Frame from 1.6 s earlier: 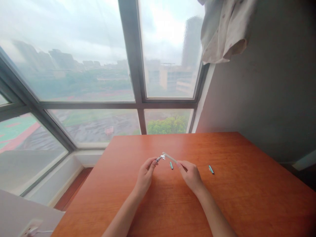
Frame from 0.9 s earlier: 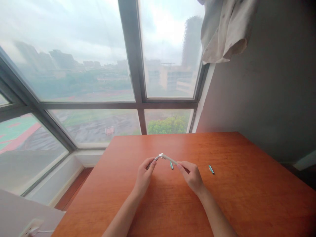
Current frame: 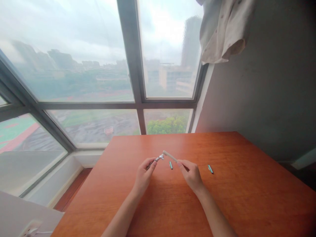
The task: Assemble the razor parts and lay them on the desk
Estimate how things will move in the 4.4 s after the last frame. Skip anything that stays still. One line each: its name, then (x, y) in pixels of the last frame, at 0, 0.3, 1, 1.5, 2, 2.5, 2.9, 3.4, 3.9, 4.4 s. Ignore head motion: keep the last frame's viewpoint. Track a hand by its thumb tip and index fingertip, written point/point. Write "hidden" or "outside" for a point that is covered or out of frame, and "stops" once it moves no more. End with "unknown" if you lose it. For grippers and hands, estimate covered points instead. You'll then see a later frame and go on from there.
white toothbrush: (178, 162) (178, 162) (176, 163) (177, 163) (176, 162) (176, 162) (177, 162) (175, 163) (178, 160) (201, 161)
right hand: (179, 163)/(174, 163) (179, 163)/(174, 164) (177, 165)/(173, 166) (177, 165)/(173, 166) (177, 164)/(174, 165) (178, 163)/(173, 165) (178, 163)/(173, 165) (177, 164)/(173, 168) (180, 161)/(177, 163) (202, 162)/(202, 166)

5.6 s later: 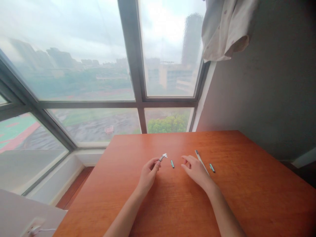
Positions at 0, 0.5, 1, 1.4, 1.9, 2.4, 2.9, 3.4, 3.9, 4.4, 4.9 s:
left hand: (161, 163)/(162, 162) (161, 164)/(162, 161) (161, 165)/(163, 162) (161, 164)/(162, 162) (161, 164)/(163, 162) (165, 167)/(167, 164) stops
right hand: (184, 164)/(181, 159) (174, 168)/(172, 166) (175, 169)/(170, 164) (175, 169)/(172, 168) (174, 168)/(173, 168) (172, 163)/(170, 155) (173, 164)/(171, 155) (173, 165)/(171, 155) (174, 165)/(171, 154) stops

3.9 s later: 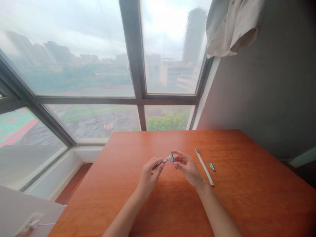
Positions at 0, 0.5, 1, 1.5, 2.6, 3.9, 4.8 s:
silver razor handle: (162, 163) (162, 162) (162, 164) (161, 164) (162, 163) (175, 164) (194, 157)
green and black razor cartridge: (173, 157) (173, 158) (173, 159) (172, 160) (172, 159) (176, 150) (191, 152)
left hand: (164, 165)/(166, 162) (164, 165)/(167, 162) (165, 166)/(168, 163) (165, 166)/(168, 165) (164, 165)/(167, 164) (167, 165)/(167, 169) (167, 166)/(167, 169)
right hand: (174, 164)/(171, 152) (173, 165)/(171, 153) (173, 166)/(171, 154) (173, 166)/(171, 154) (173, 166)/(170, 154) (174, 157)/(173, 158) (195, 157)/(195, 161)

